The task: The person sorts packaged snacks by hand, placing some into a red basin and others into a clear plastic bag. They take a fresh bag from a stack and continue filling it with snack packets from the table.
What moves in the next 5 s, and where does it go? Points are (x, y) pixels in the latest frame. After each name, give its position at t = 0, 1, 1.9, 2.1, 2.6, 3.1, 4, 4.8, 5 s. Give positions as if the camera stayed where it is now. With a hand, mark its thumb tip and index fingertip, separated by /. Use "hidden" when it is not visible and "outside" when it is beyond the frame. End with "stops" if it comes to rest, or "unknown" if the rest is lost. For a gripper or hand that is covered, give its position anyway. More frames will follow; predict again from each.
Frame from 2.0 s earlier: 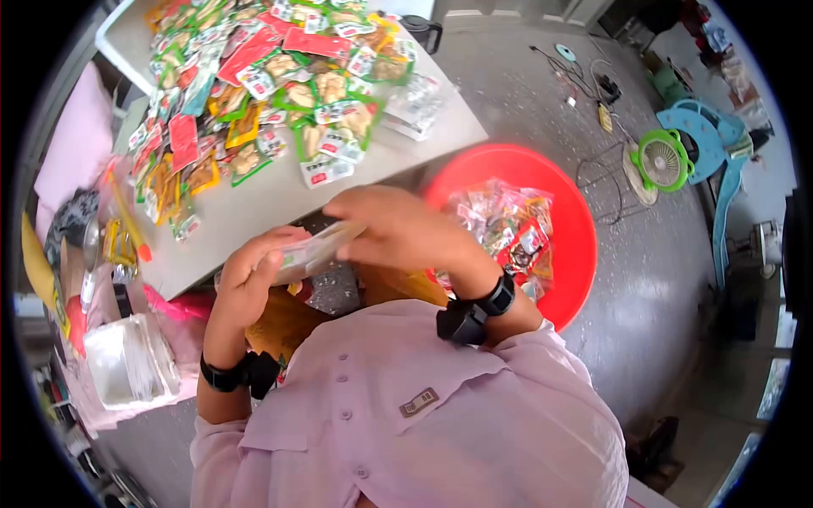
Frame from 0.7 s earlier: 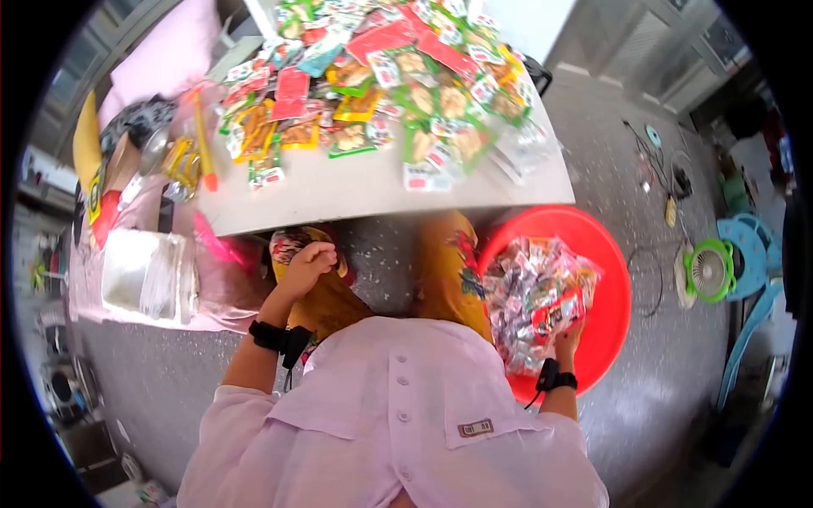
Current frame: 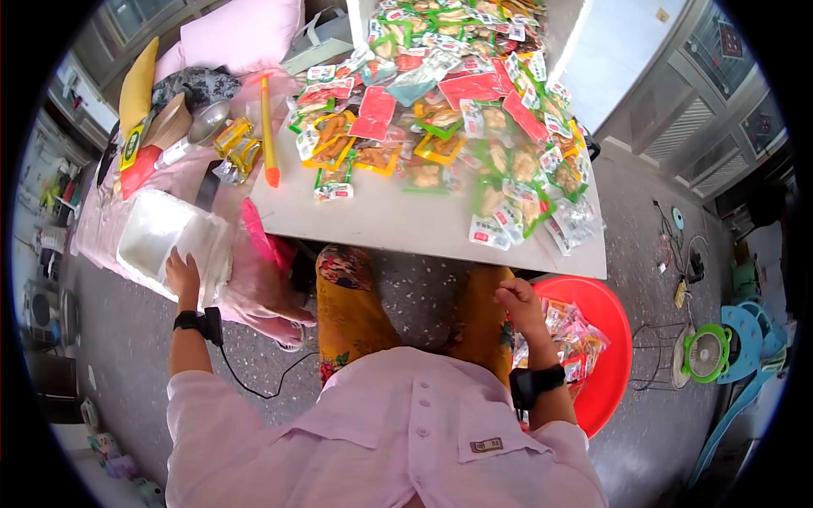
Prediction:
clear plastic zip bag: (175, 244) (177, 229) (404, 219) (400, 218) (401, 221) (406, 213) stops
green snack packet with white label: (521, 211) (521, 211) (521, 211) (521, 211) (521, 211) (521, 211) (527, 206) (527, 204) (559, 185)
left hand: (190, 256)/(176, 247) (174, 234)/(174, 238) (428, 236)/(427, 235) (430, 237)/(432, 238) (424, 231)/(424, 228) (425, 238)/(423, 225) (436, 240)/(431, 236) stops
right hand: (501, 293)/(500, 289) (484, 285)/(482, 282) (438, 238)/(435, 231) (441, 238)/(437, 231) (437, 229)/(434, 230) (444, 227)/(444, 225) (512, 231)/(518, 219) (518, 218)/(521, 207) (546, 207)/(546, 202)

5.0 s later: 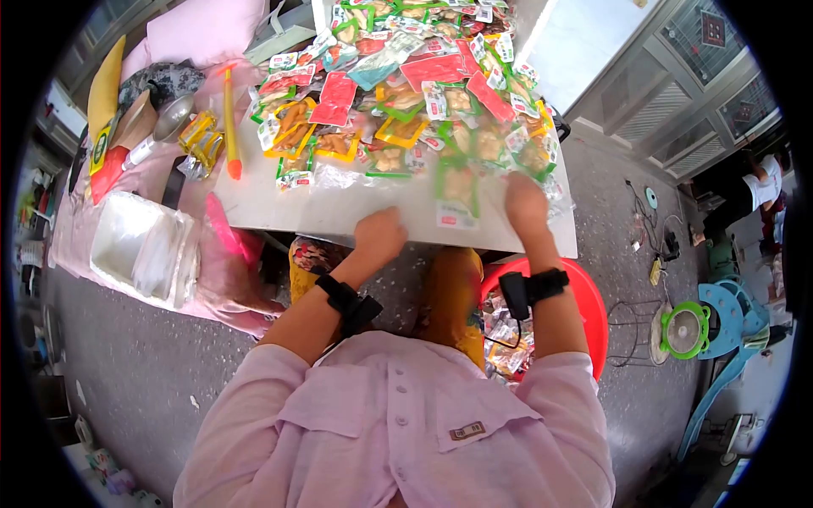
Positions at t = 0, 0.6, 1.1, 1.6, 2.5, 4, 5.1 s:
green snack packet with white label: (525, 165) (444, 212) (429, 225) (386, 208) (355, 195) (358, 199) (355, 190)
green snack packet with white label: (457, 193) (457, 193) (457, 193) (457, 193) (456, 188) (428, 221) (344, 218)
left hand: (399, 225)/(393, 223) (397, 220)/(392, 219) (393, 217)/(391, 215) (398, 224)/(394, 225) (396, 229)/(393, 228) (408, 224)/(403, 222) (406, 242)/(400, 218)
right hand: (511, 187)/(511, 182) (471, 213)/(464, 208) (457, 220)/(452, 218) (419, 215)/(420, 219) (444, 221)/(454, 198) (442, 228)/(436, 216) (400, 221)/(390, 219)

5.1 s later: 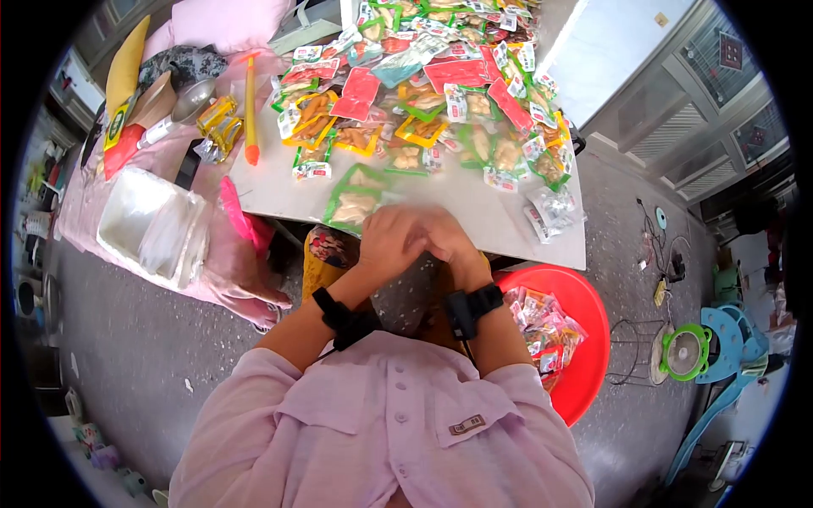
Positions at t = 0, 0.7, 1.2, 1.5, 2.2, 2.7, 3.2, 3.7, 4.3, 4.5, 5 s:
green snack packet with white label: (506, 159) (490, 147) (465, 140) (456, 177) (443, 257) (445, 271) (440, 282) (468, 239) (457, 236) (447, 234) (431, 214)
left hand: (419, 239)/(414, 215) (416, 229)/(411, 206) (407, 234)/(405, 227) (425, 231)/(416, 210) (442, 252)/(447, 242) (450, 263)/(457, 251) (444, 265)/(446, 259) (414, 238)/(406, 213) (401, 230)/(398, 226) (404, 229)/(400, 223) (408, 234)/(406, 225)
right hand: (414, 218)/(405, 215) (480, 151)/(484, 144) (479, 141)/(480, 142) (472, 168)/(469, 172) (464, 251)/(459, 246) (466, 251)/(463, 244) (467, 256)/(465, 253) (499, 240)/(498, 244) (488, 242)/(486, 247) (478, 241)/(476, 245) (458, 225)/(457, 225)

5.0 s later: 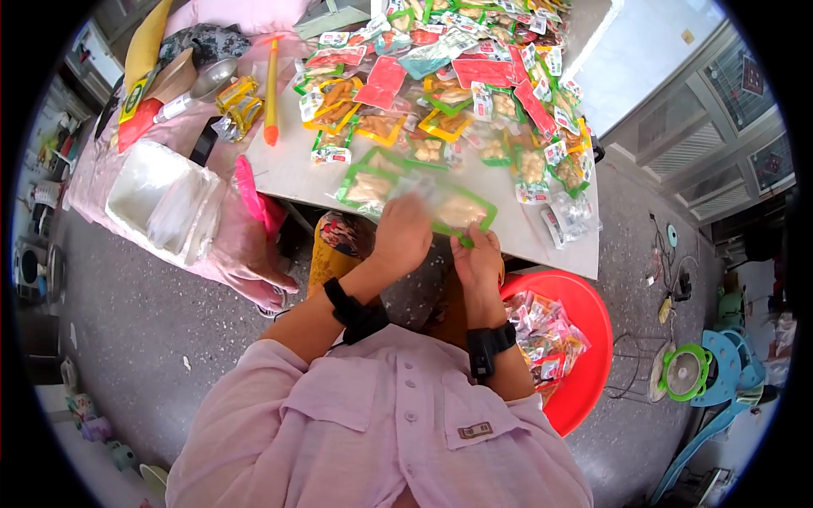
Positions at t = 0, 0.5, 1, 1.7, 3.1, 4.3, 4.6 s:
clear plastic zip bag: (393, 189) (389, 192) (388, 192) (392, 194) (588, 335) (545, 322) (545, 322)
green snack packet with white label: (451, 208) (427, 213) (400, 193) (388, 184) hidden hidden hidden
left hand: (426, 226)/(424, 218) (422, 233)/(420, 228) (417, 240)/(415, 236) (392, 244)/(407, 225) (396, 254)/(400, 254) (183, 202)/(175, 193) (175, 219)/(164, 211)
right hand: (476, 222)/(476, 222) (445, 236)/(443, 235) (422, 218)/(419, 216) (446, 222)/(442, 220) (592, 343)/(592, 345) (509, 272)/(512, 267) (474, 263)/(478, 257)

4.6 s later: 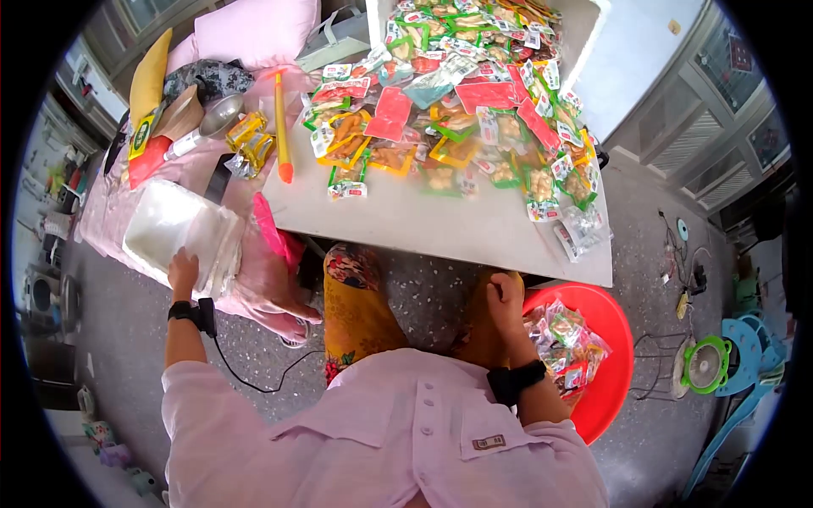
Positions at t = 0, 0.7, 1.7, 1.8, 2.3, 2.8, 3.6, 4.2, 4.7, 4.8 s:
clear plastic zip bag: hidden (177, 232) (171, 215) (184, 203) (385, 226) (391, 227) (393, 227) (371, 216) stops
green-edged clear snack packet: (447, 180) (447, 180) (447, 180) (447, 180) (447, 180) (447, 180) (447, 180) (447, 180) (448, 189) (449, 202)
left hand: (196, 256)/(184, 249) (177, 239)/(177, 246) (171, 229)/(168, 225) (187, 217)/(184, 208) (408, 258)/(401, 261) (417, 245)/(419, 245) (425, 243)/(423, 244) (414, 231)/(410, 227) (414, 226)/(411, 221) (416, 226)/(414, 220)
right hand: (493, 285)/(497, 279) (492, 287)/(492, 282) (493, 287)/(494, 282) (492, 286)/(494, 281) (418, 257)/(418, 253) (421, 239)/(416, 242) (438, 236)/(431, 239) (457, 206)/(456, 198) (470, 201)/(469, 197) (482, 207)/(481, 204)

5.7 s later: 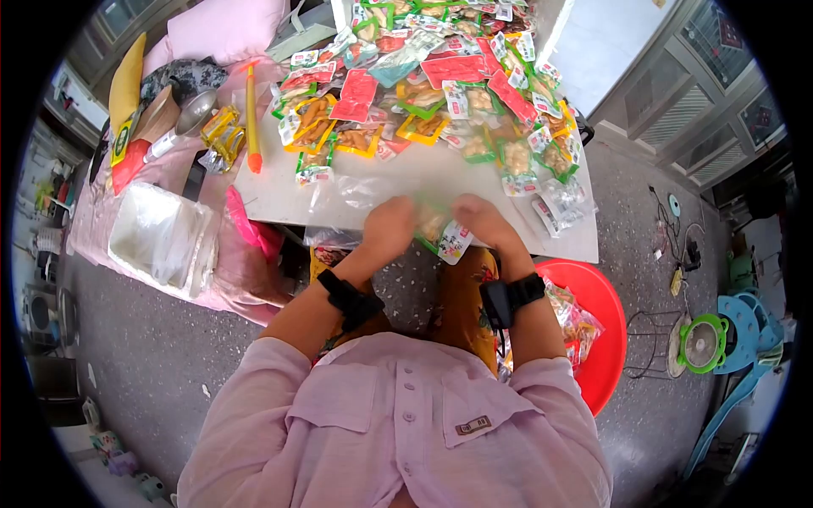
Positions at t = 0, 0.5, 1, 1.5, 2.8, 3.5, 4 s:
clear plastic zip bag: (361, 202) (380, 191) (380, 199) (387, 186) (381, 184) (386, 185) (390, 186)
green-edged clear snack packet: (441, 232) (434, 216) (416, 197) (405, 184) (394, 181) (402, 177) (401, 177)
green-edged snack packet with white label: (517, 165) (517, 165) (517, 165) (517, 165) (514, 154) (507, 189) (447, 230)
left hand: (411, 214)/(410, 207) (426, 221)/(427, 216) (426, 225)/(430, 218) (421, 220)/(426, 213) (399, 228)/(396, 226) (413, 218)/(405, 215) (411, 217)/(405, 216)
right hand: (457, 213)/(454, 213) (450, 200)/(446, 200) (443, 213)/(442, 213) (435, 202)/(430, 202) (512, 173)/(522, 167) (518, 188)/(512, 186) (456, 217)/(452, 219)

